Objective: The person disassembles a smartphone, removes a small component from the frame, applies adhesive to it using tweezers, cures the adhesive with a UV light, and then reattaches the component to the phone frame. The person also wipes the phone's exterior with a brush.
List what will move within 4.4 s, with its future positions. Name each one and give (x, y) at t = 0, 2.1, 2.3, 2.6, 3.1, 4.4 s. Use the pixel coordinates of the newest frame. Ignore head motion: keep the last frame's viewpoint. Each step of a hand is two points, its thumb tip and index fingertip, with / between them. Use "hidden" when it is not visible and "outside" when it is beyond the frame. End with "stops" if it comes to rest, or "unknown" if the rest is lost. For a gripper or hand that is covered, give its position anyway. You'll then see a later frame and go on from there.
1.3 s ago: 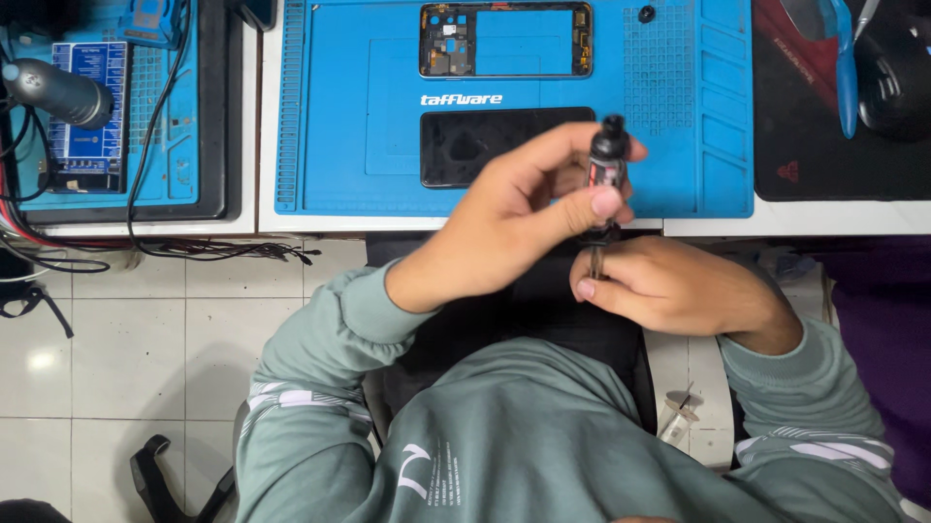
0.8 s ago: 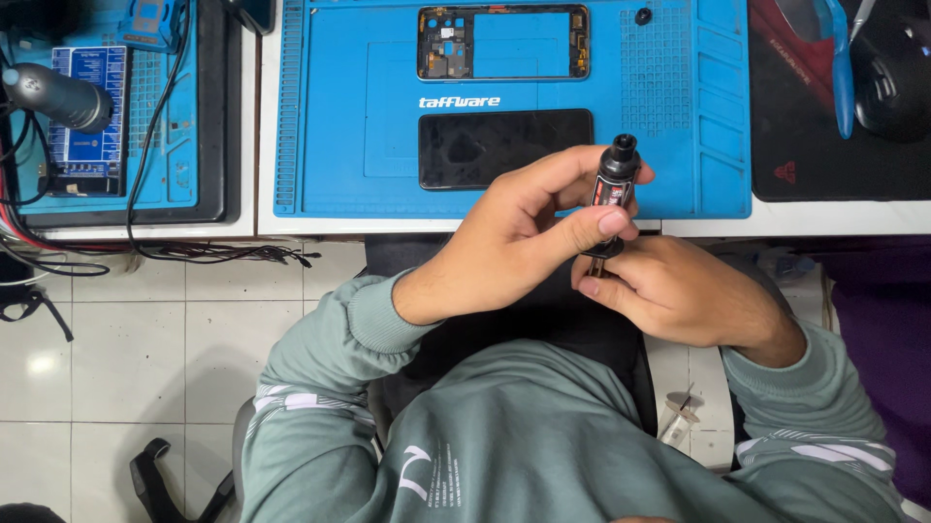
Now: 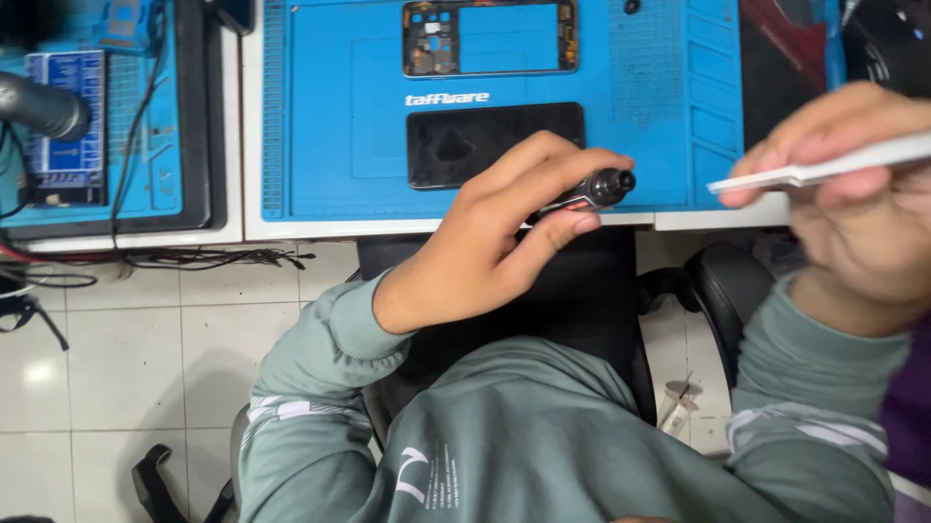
black vape pen: (585, 195) hidden (336, 43) (336, 43) (336, 43) hidden
silver metal tweezers: (829, 166) (732, 75) (750, 77) (719, 68) (625, 49) (628, 72)
black smartphone body with screen: (492, 144) (492, 144) (492, 144) (493, 140) (511, 105) (507, 102)
right hand: (819, 193)/(786, 172) (723, 95)/(721, 79) (715, 95)/(717, 89) (670, 90)/(679, 87) (591, 72)/(602, 60) (628, 74)/(618, 54)

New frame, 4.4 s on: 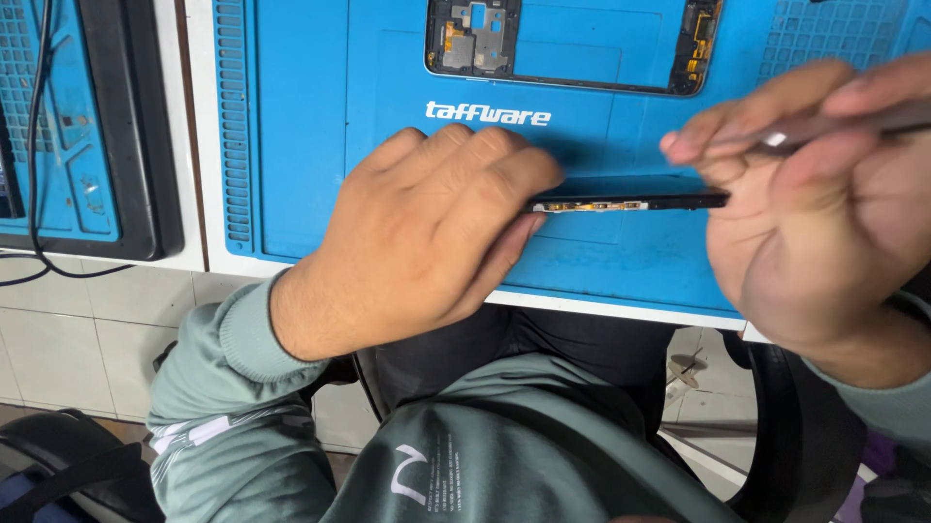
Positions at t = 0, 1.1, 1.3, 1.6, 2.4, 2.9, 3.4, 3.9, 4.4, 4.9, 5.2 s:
silver metal tweezers: (829, 128) (816, 133) (807, 128) (813, 110) (814, 122) (792, 144) (759, 164) (753, 173) (750, 179) (748, 178) (744, 185)
black smartphone body with screen: (604, 200) (607, 193) (611, 188) (617, 183) (603, 180) (601, 188) (588, 205) (588, 209) (587, 213) stops
left hand: (537, 213)/(562, 165) (571, 188)/(572, 171) (585, 201)/(592, 170) (598, 198)/(596, 171) (550, 155)/(542, 128) (565, 204)/(565, 168) (560, 223)/(557, 189) (563, 227)/(559, 192) stops
right hand: (829, 140)/(822, 78) (818, 154)/(826, 112) (811, 150)/(820, 107) (819, 133)/(812, 87) (820, 146)/(824, 102) (768, 176)/(766, 122) (715, 188)/(721, 141) (708, 191)/(714, 146) (704, 197)/(700, 156) (712, 200)/(707, 155) (711, 199)/(682, 179)

